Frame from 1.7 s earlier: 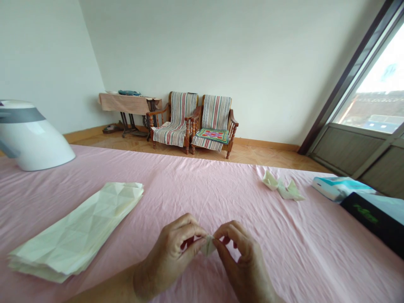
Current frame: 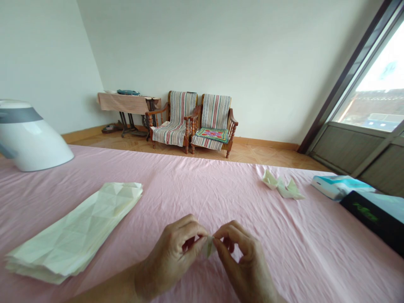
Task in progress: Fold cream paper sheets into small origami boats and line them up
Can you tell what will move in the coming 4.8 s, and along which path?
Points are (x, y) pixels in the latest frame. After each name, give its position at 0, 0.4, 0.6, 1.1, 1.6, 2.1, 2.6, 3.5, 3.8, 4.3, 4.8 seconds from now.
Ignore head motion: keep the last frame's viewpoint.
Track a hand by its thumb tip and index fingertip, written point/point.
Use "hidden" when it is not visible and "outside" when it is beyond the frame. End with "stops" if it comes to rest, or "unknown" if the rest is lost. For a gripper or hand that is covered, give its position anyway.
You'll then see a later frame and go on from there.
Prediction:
cream origami paper boat: (208, 247) (208, 248) (208, 249) (209, 239) (210, 242) (210, 242) (208, 239) (210, 230) (212, 236) (210, 242) (215, 243)
left hand: (206, 237)/(210, 244) (203, 237)/(209, 245) (202, 237)/(209, 246) (192, 226)/(195, 234) (194, 242)/(205, 231) (196, 236)/(201, 238) (196, 234)/(200, 237) (197, 219)/(191, 228) (197, 228)/(192, 236) (192, 236)/(196, 235) (207, 252)/(213, 253)
right hand: (218, 240)/(216, 251) (218, 241)/(215, 251) (219, 245)/(215, 253) (226, 236)/(223, 239) (223, 245)/(220, 250) (226, 245)/(222, 245) (228, 250)/(215, 243) (227, 232)/(229, 242) (228, 234)/(231, 242) (229, 240)/(226, 239) (230, 239)/(225, 236)

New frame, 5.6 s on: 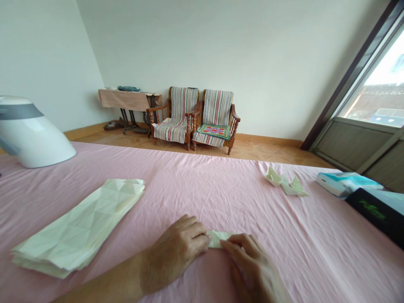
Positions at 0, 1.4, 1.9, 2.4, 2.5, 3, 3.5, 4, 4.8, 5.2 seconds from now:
cream origami paper boat: (217, 239) (216, 240) (216, 238) (217, 239) (218, 240) (221, 234) (214, 237) (216, 248) stops
left hand: (208, 247)/(209, 251) (203, 250)/(197, 261) (206, 253)/(206, 257) (205, 253)/(200, 263) (203, 250)/(202, 259) (207, 248)/(217, 241) (211, 248)/(208, 253) stops
right hand: (236, 257)/(220, 248) (235, 255)/(229, 256) (225, 262)/(210, 252) (233, 247)/(229, 234) (231, 248)/(228, 229) (232, 250)/(231, 259) (223, 254)/(224, 262) (225, 244)/(214, 249) (224, 245)/(209, 244) (223, 245)/(210, 246)

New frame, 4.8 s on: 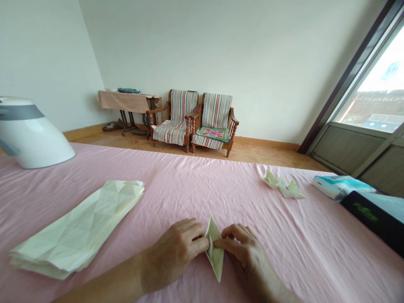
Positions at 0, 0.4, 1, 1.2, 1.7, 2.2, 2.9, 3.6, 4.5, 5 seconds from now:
cream origami paper boat: (215, 248) (214, 248) (213, 242) (213, 242) (211, 247) (210, 250) (209, 253) (209, 242) (248, 186) hidden
left hand: (206, 248)/(208, 253) (204, 248)/(206, 254) (203, 244)/(201, 254) (204, 244)/(202, 254) (206, 245)/(205, 253) (204, 245)/(204, 255) (202, 246)/(202, 258) (197, 243)/(202, 251) (195, 235)/(210, 232) (195, 238)/(207, 241)
right hand: (223, 247)/(208, 245) (222, 246)/(209, 247) (220, 276)/(220, 272) (226, 262)/(224, 260) (227, 250)/(213, 239) (222, 250)/(207, 242) (220, 250)/(212, 255) (213, 274)/(217, 281) (253, 195)/(253, 197) unknown

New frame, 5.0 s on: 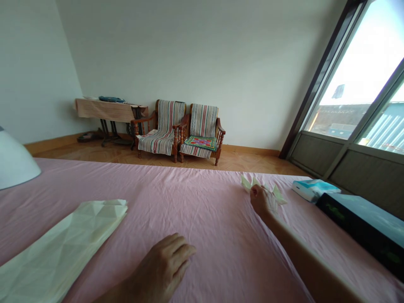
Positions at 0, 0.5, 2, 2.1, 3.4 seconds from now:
left hand: (186, 260)/(198, 262) (187, 260)/(195, 269) (174, 282)/(190, 279) (168, 290)/(185, 290) (102, 237)/(105, 222)

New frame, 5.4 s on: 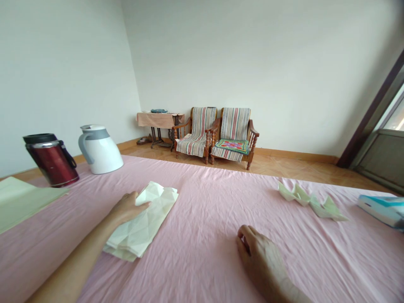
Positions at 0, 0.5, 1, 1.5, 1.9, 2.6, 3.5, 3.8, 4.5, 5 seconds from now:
stack of creased cream paper sheets: (145, 221) (143, 219) (141, 204) (158, 217) stops
left hand: (146, 201)/(145, 197) (149, 201)/(147, 198) (147, 191)/(143, 191) (159, 202)/(159, 194) (174, 212)/(170, 206) (175, 215)/(175, 205) (176, 206)/(172, 204) stops

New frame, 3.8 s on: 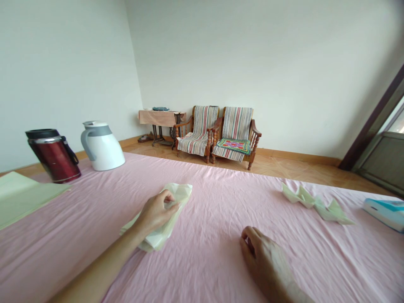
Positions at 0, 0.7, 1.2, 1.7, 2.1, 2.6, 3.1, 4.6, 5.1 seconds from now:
single creased cream paper sheet: hidden hidden hidden hidden hidden (175, 200) (209, 258) (235, 259) (237, 253)
left hand: (177, 204)/(174, 204) (178, 204)/(173, 205) (177, 205)/(172, 205) (176, 205)/(174, 203) (173, 206)/(174, 202) (177, 203)/(178, 203) (238, 255)/(244, 258) (216, 245)/(224, 230) (213, 236)/(222, 227)
right hand: (245, 239)/(245, 248) (245, 240)/(244, 248) (245, 240)/(245, 248) (245, 239)/(245, 248) (245, 239)/(245, 248) (244, 239)/(243, 244) (255, 258)/(237, 237) (266, 235)/(262, 228) (270, 250)/(254, 237)

